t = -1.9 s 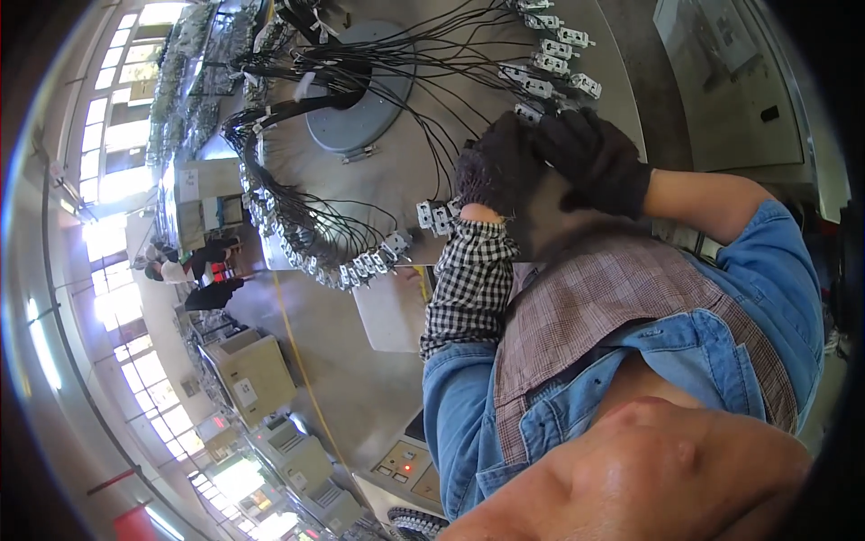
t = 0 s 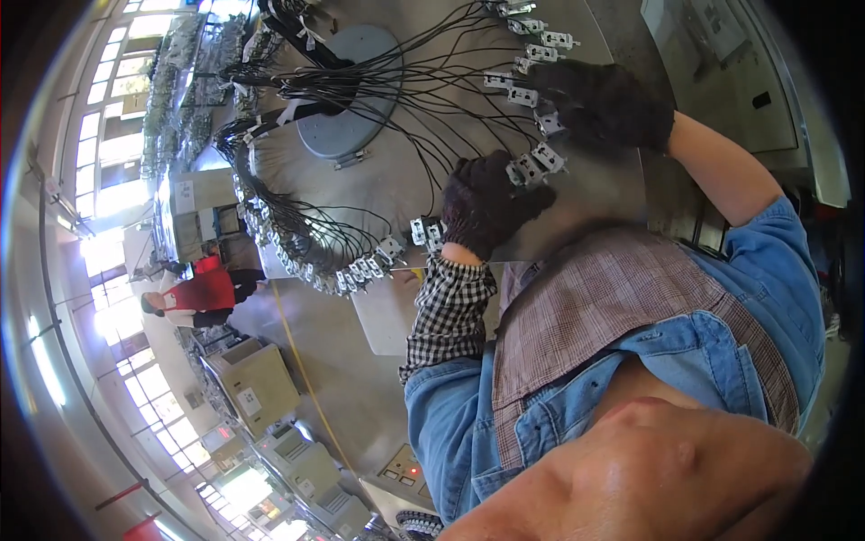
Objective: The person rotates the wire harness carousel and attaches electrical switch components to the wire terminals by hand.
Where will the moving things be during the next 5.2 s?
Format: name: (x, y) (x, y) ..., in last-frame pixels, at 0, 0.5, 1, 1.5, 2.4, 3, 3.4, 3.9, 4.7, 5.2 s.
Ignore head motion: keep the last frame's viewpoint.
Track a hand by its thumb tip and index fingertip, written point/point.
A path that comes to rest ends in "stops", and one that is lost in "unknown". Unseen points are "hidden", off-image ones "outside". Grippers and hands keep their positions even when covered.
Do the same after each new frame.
black wire bundle with metal switches: (459, 115) (461, 119) (457, 119) (452, 124) (440, 123) (445, 126) (444, 130) (442, 128) (445, 135) (440, 123)
left hand: (548, 198)/(515, 169) (560, 187)/(521, 164) (556, 192)/(522, 154) (548, 178)/(506, 146) (564, 169)/(527, 150) (564, 167)/(527, 147) (567, 168)/(530, 141) (571, 163)/(520, 140) (570, 159)/(531, 144) (573, 137)/(511, 107)
right hand: (560, 140)/(528, 105) (553, 118)/(539, 105) (549, 151)/(519, 112) (550, 149)/(524, 123) (503, 121)/(468, 97) (540, 120)/(528, 97) (570, 147)/(546, 128) (557, 132)/(515, 105) (570, 147)/(534, 124) (554, 19)/outside

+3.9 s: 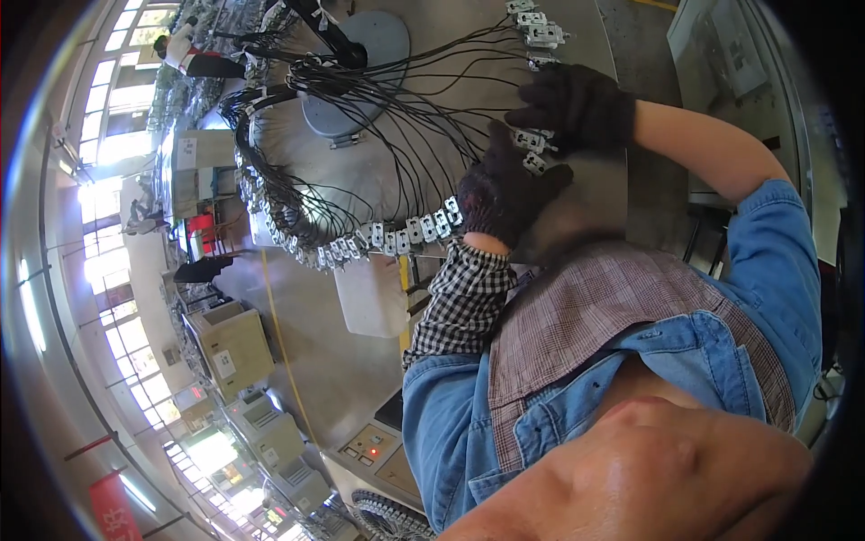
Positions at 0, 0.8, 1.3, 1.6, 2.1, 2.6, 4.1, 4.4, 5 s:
black wire bundle with metal switches: (439, 122) (442, 129) (437, 117) (442, 117) (444, 116) (444, 120) (446, 108) (429, 172) (429, 172)
left hand: (558, 173)/(512, 144) (559, 169)/(522, 149) (564, 149)/(507, 112) (588, 118)/(537, 88) (589, 131)/(549, 109) (583, 134)/(549, 122) (532, 144)/(473, 101) (288, 171)/(253, 179) (296, 124)/(291, 125)
right hand: (552, 141)/(515, 109) (562, 157)/(530, 131) (561, 32)/outside (548, 71)/(523, 46) (556, 89)/(525, 70) (575, 123)/(563, 99) (566, 63)/(521, 35) (479, 7)/outside (257, 34)/(258, 28)

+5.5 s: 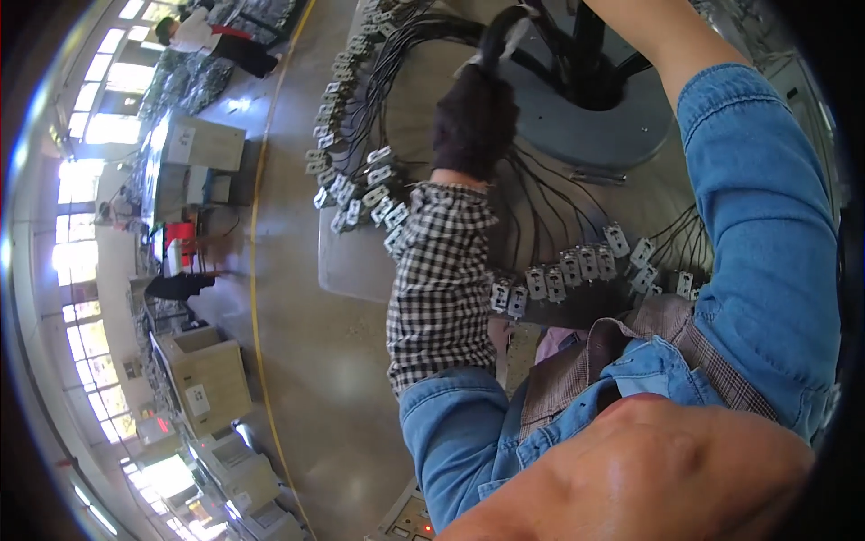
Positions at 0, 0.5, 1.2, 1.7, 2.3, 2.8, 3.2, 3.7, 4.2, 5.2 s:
black wire bundle with metal switches: (676, 243) (676, 243) (676, 243) (676, 243) (676, 243) (634, 365) (611, 320) (636, 343) (636, 343) (635, 351)
black wire bundle with metal switches: (493, 183) (473, 175) (472, 214) (446, 213) (409, 237) (413, 199) (422, 211) (451, 156) (477, 163) (546, 185)
left hand: (513, 89)/(495, 87) (475, 87)/(469, 88) (496, 131)/(488, 127) (509, 136)/(476, 108) (472, 182)/(456, 154) (448, 150)/(432, 122) (459, 186)/(409, 119) (490, 184)/(421, 126) unknown
right hand: outside outside (640, 42)/(643, 17) (390, 30)/(392, 17) (487, 72)/(487, 26) (640, 315)/(656, 269) (613, 196)/(630, 194) (728, 117)/(725, 72) (742, 97)/(748, 64) (638, 247)/(629, 241)

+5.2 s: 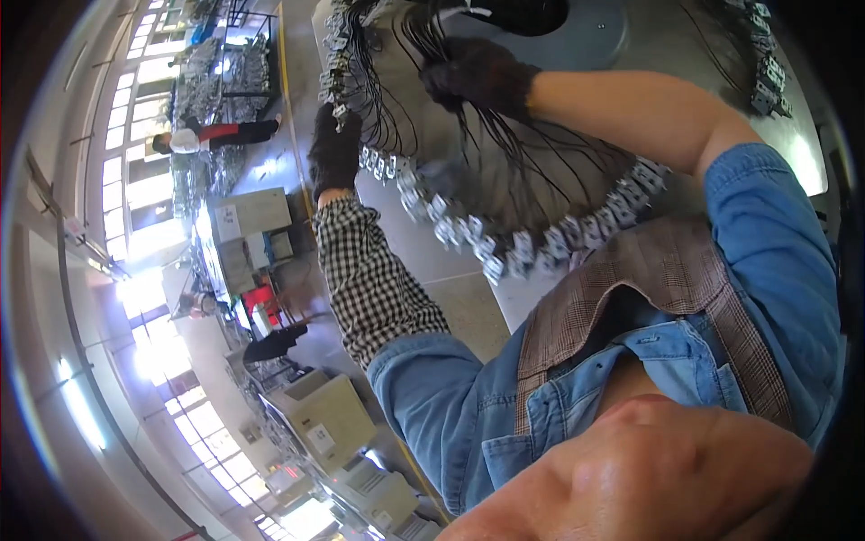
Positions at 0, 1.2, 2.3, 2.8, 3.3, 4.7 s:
black wire bundle with metal switches: (500, 156) (604, 88) stops
black wire bundle with metal switches: (358, 95) outside outside outside outside hidden
black wire bundle with metal switches: (750, 54) hidden outside outside outside outside
left hand: (360, 117)/(329, 108) (759, 107)/(725, 53) (751, 108)/(707, 55) (755, 107)/(722, 55) (751, 110)/(718, 65) (760, 92)/(736, 70)
right hand: (427, 81)/(428, 83) (748, 82)/(717, 31) (738, 114)/(719, 77) (749, 87)/(725, 46) (743, 111)/(713, 67) (741, 73)/(729, 56)

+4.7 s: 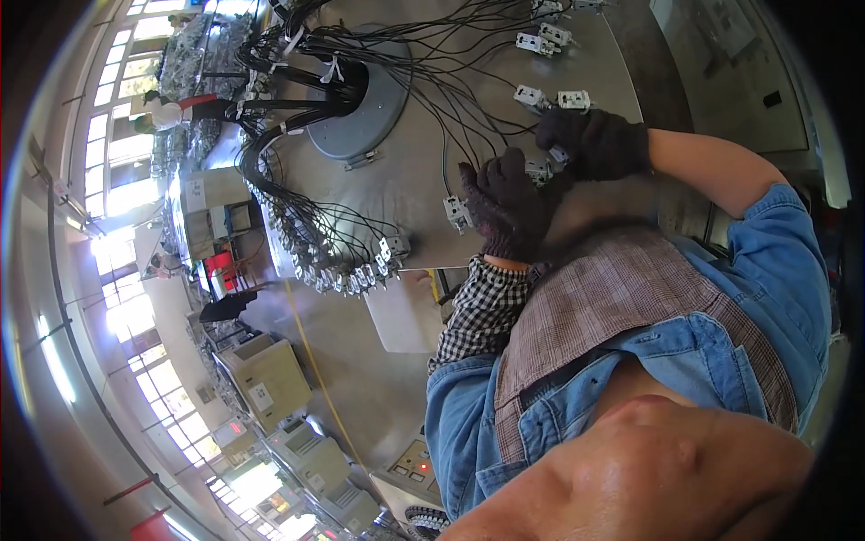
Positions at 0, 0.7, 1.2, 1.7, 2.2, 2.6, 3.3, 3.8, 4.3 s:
black wire bundle with metal switches: (459, 88) (470, 90) (463, 96) (461, 95) (463, 97) (462, 101) (469, 116) (464, 124) (458, 121)
left hand: (561, 178)/(522, 158) (572, 195)/(538, 156) (572, 192)/(533, 166) (562, 197)/(525, 166) (577, 208)/(536, 155) (568, 204)/(519, 150) (563, 207)/(523, 168) (581, 188)/(530, 144) (582, 181)/(548, 157)
right hand: (567, 148)/(557, 128) (570, 145)/(547, 112) (555, 138)/(522, 104) (563, 166)/(551, 135) (544, 98)/(522, 59) (557, 124)/(537, 92) (578, 159)/(559, 104) (574, 152)/(567, 116) (593, 117)/(579, 91)

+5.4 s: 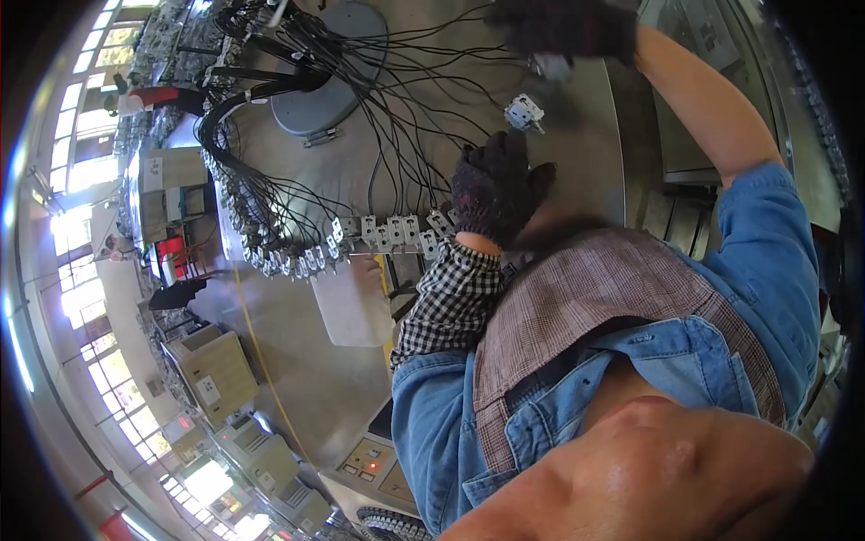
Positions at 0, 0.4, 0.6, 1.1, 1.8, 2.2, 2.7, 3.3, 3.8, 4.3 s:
black wire bundle with metal switches: (412, 101) (409, 107) (409, 110) (413, 110) (414, 123) (419, 111) (413, 109) (441, 93) (449, 107) (414, 128)
left hand: (547, 173)/(520, 142) (541, 182)/(514, 162) (541, 184)/(512, 165) (540, 185)/(503, 161) (535, 181)/(503, 156) (536, 187)/(501, 164) (536, 190)/(510, 166) (501, 105)/(466, 76) (485, 79)/(461, 69) (307, 109)/(251, 117)
right hand: (517, 58)/(495, 20) (544, 162)/(510, 125) (559, 155)/(525, 111) (559, 149)/(504, 102) (533, 161)/(517, 135) (551, 196)/(518, 156) (568, 132)/(544, 102) outside (579, 114)/(537, 69) (559, 116)/(532, 84)

